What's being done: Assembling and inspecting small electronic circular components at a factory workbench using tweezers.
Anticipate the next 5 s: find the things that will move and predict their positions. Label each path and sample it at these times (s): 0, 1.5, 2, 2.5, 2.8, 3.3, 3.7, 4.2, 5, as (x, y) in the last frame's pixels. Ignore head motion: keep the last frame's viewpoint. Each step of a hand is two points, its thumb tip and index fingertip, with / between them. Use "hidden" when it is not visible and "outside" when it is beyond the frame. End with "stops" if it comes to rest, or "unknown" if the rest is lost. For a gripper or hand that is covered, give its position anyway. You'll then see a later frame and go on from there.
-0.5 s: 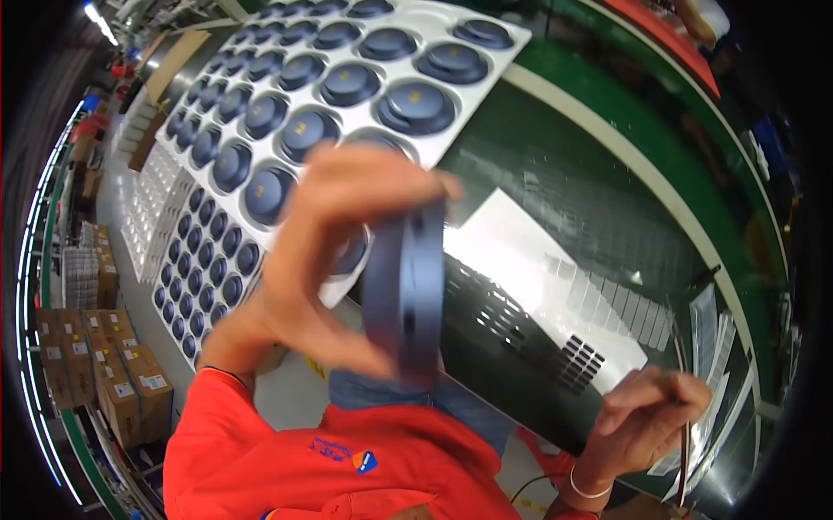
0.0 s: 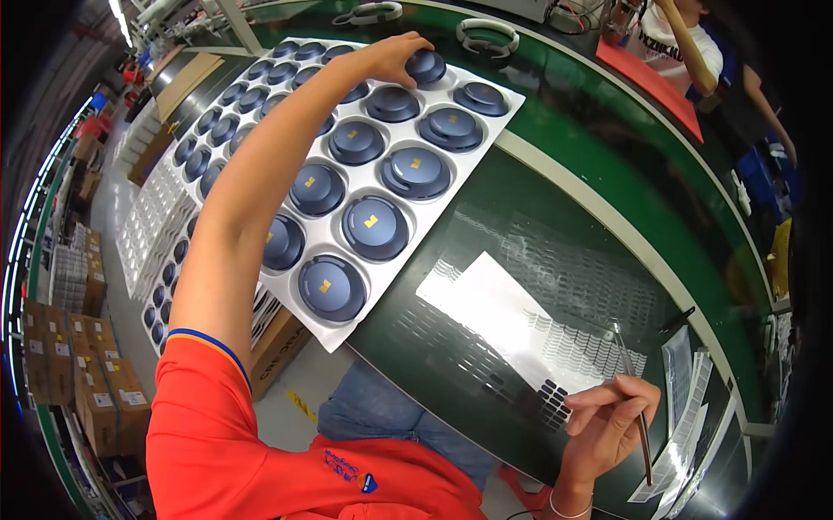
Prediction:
blue round earcup shell with gold logo: hidden (208, 165) (512, 380) (527, 372) (526, 371) (525, 379) (540, 338) stops
metal tweezers: (642, 422) (640, 383) (616, 336) (610, 334) (606, 332) (611, 356) (613, 402) (607, 392) (603, 389)
left hand: (412, 83)/(433, 48) (208, 187)/(212, 150) (480, 413)/(524, 354) (499, 417)/(543, 364) (499, 418)/(544, 364) (502, 414)/(546, 362) (541, 370)/(543, 291) (532, 362)/(546, 294) (526, 360)/(543, 296)
right hand: (647, 402)/(618, 381) (645, 375)/(620, 341) (592, 328)/(587, 329) (587, 328)/(587, 327) (587, 326)/(586, 326) (598, 343)/(600, 341) (615, 390)/(610, 389) (606, 378)/(604, 379) (603, 376)/(601, 374)

